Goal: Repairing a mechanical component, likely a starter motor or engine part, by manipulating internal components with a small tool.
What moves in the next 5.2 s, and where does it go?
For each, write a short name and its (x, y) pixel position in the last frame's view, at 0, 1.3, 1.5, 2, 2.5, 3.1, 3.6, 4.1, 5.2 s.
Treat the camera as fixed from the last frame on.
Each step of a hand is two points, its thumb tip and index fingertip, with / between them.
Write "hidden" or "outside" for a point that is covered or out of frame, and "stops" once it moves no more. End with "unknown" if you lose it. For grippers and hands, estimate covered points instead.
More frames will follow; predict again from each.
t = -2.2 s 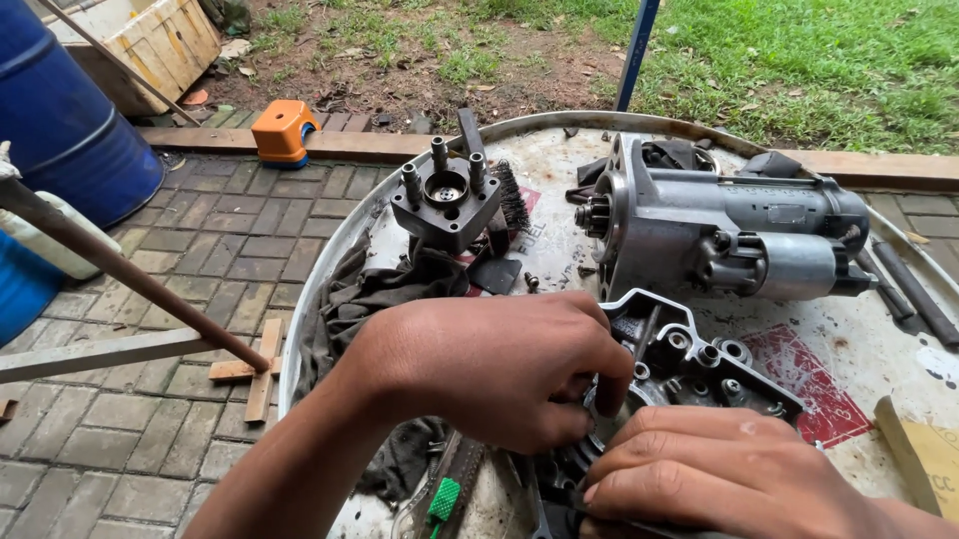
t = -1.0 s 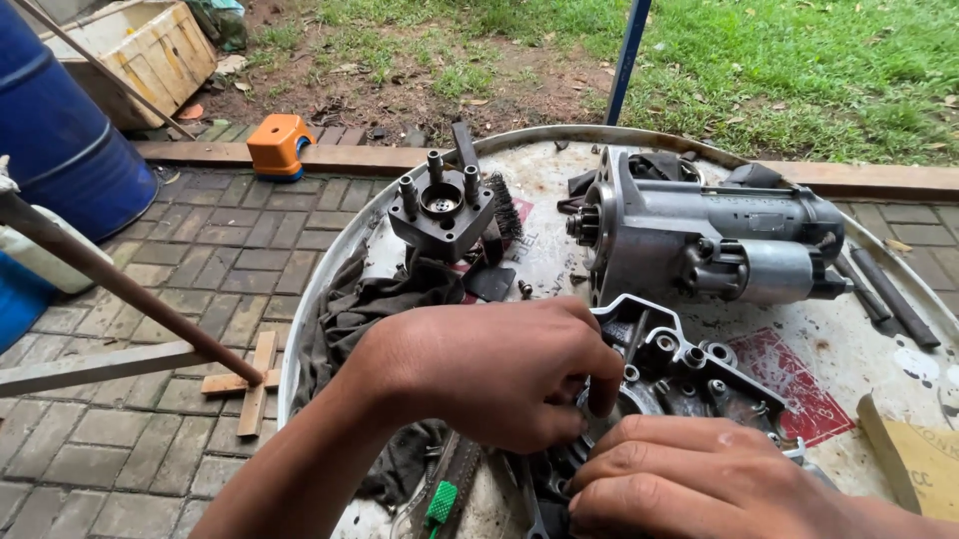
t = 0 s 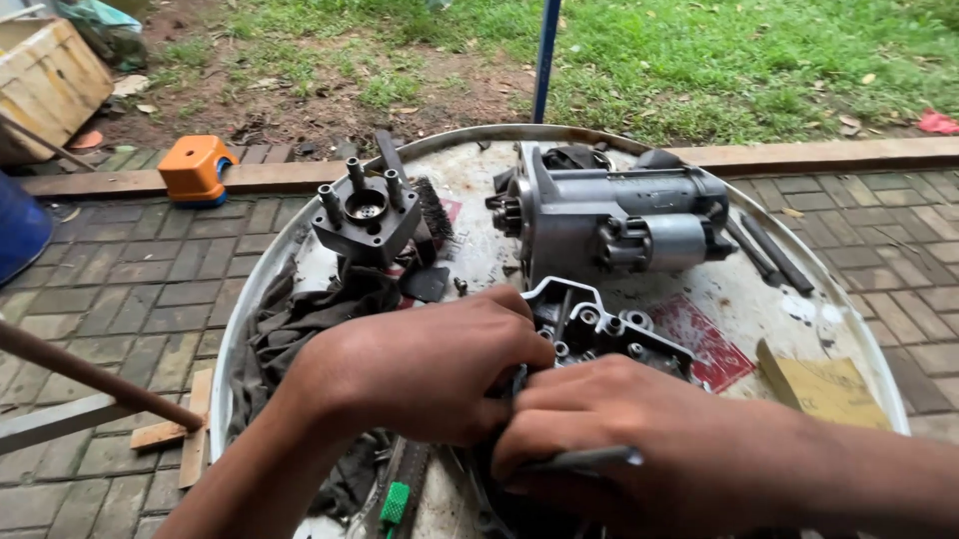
thin metal rod tool: (581, 460) (583, 463) (587, 462) (590, 460) (567, 440) (616, 421) (612, 410) hidden (644, 470)
left hand: (511, 414)/(510, 404) (501, 417)/(504, 410) (500, 415)/(501, 408) (494, 390)/(506, 406) (505, 423)/(502, 396) (518, 412)/(508, 408) (521, 411)/(504, 400) (508, 419)/(501, 399) (517, 416)/(506, 401)
right hand: (520, 486)/(511, 476) (493, 486)/(482, 476) (510, 500)/(491, 488) (517, 508)/(497, 484) (514, 468)/(500, 444) (506, 469)/(554, 442) (510, 454)/(524, 457) (565, 429)/(545, 451) (508, 493)/(527, 473)

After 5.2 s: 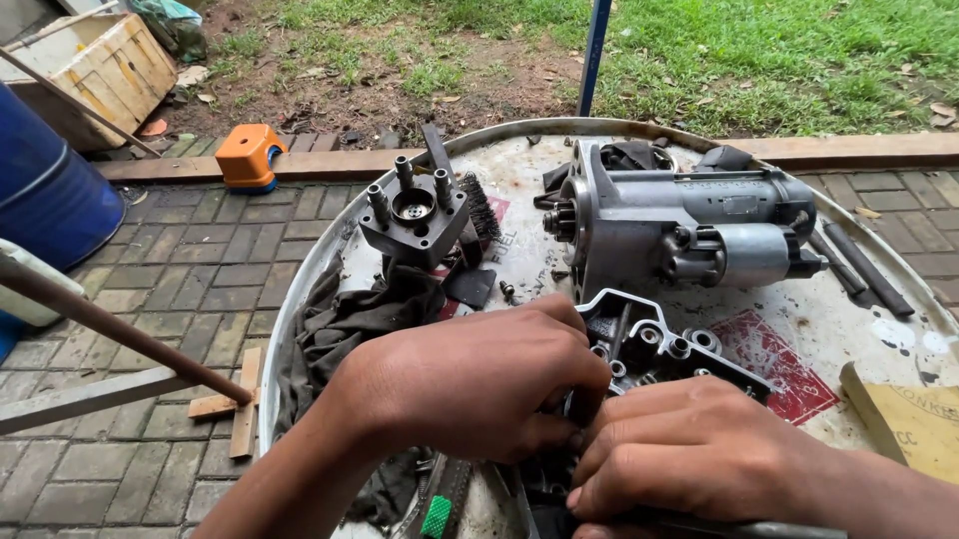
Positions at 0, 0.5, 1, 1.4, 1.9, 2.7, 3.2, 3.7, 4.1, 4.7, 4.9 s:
thin metal rod tool: (727, 527) (710, 495) (674, 471) (671, 479) (683, 484) (663, 512) (666, 516) (666, 522) (665, 526) (665, 532) (653, 505)
right hand: (567, 535)/(587, 511) (587, 531)/(588, 511) (588, 534)/(587, 499) (575, 517)/(582, 495) (573, 520)/(577, 499) (630, 511)/(573, 503) (647, 524)/(576, 506) (616, 517)/(574, 514) (625, 524)/(576, 518) (646, 536)/(575, 513) (632, 522)/(577, 505)

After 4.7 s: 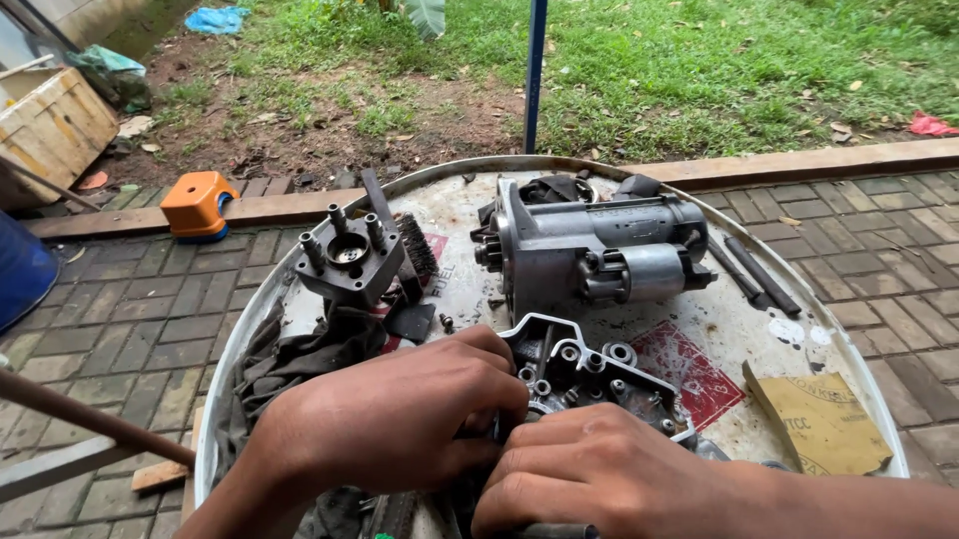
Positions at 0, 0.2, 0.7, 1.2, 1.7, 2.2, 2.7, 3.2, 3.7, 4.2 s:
thin metal rod tool: (554, 532) (546, 509) (558, 514) hidden hidden hidden hidden hidden hidden hidden
left hand: (507, 455)/(476, 449) (499, 456)/(479, 446) (498, 455)/(472, 446) (509, 454)/(472, 449) (506, 454)/(474, 450) (506, 455)/(477, 451) (510, 454)/(475, 450) (507, 455)/(480, 447) (500, 448)/(497, 435) (496, 454)/(539, 413)

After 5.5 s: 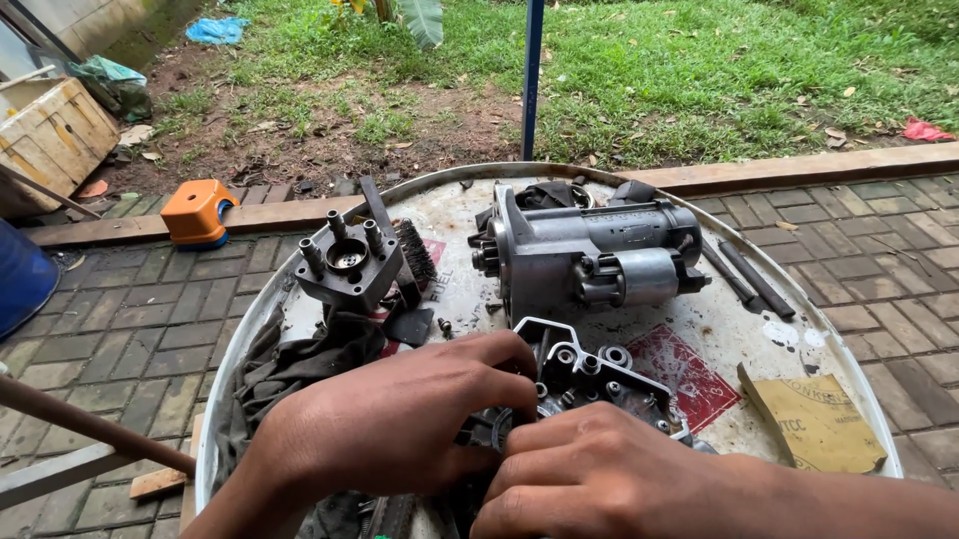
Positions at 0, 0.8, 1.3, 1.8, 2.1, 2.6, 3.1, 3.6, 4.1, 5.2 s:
thin metal rod tool: hidden (569, 523) (567, 509) (577, 513) (582, 521) (571, 513) (573, 495) (561, 465) (543, 466) (582, 506)
left hand: (487, 455)/(516, 433) (494, 467)/(499, 460) (492, 466)/(495, 458) (489, 464)/(497, 464) (489, 471)/(504, 469) (490, 468)/(501, 464) (489, 466)/(490, 463) (497, 467)/(498, 467) (492, 468)/(487, 465) (478, 466)/(485, 458)
right hand: (516, 535)/(481, 531) outside/(481, 531) outside/(484, 517) (485, 520)/(492, 507) (474, 528)/(490, 506) (484, 520)/(520, 504) (494, 517)/(538, 497) (501, 489)/(543, 479) (494, 502)/(538, 485) (486, 525)/(517, 507)

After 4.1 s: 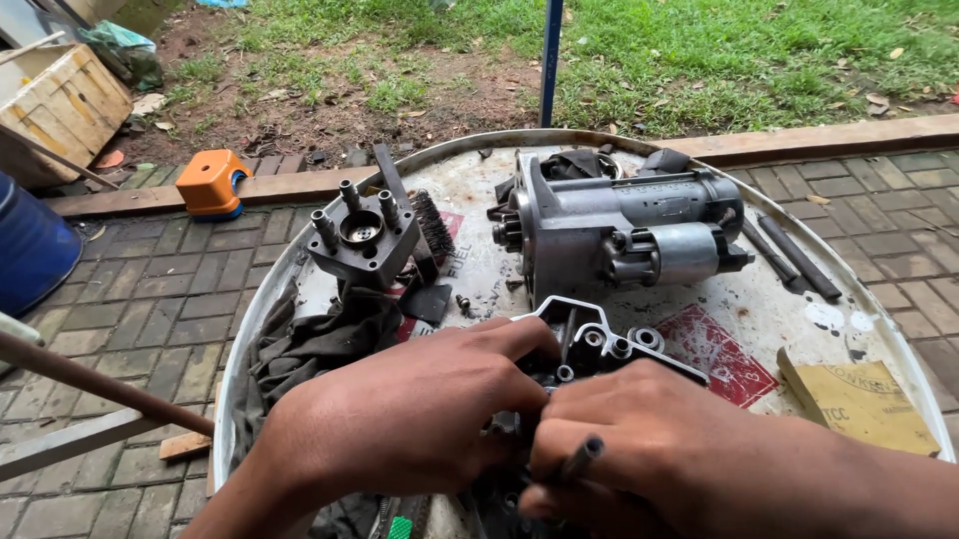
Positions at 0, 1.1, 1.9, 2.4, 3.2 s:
thin metal rod tool: (578, 460) (622, 504) (656, 512) (653, 509) (647, 505)
right hand: (526, 497)/(573, 479) (517, 521)/(549, 501) (573, 500)/(543, 507) (569, 510)/(553, 510) (556, 507)/(535, 501)

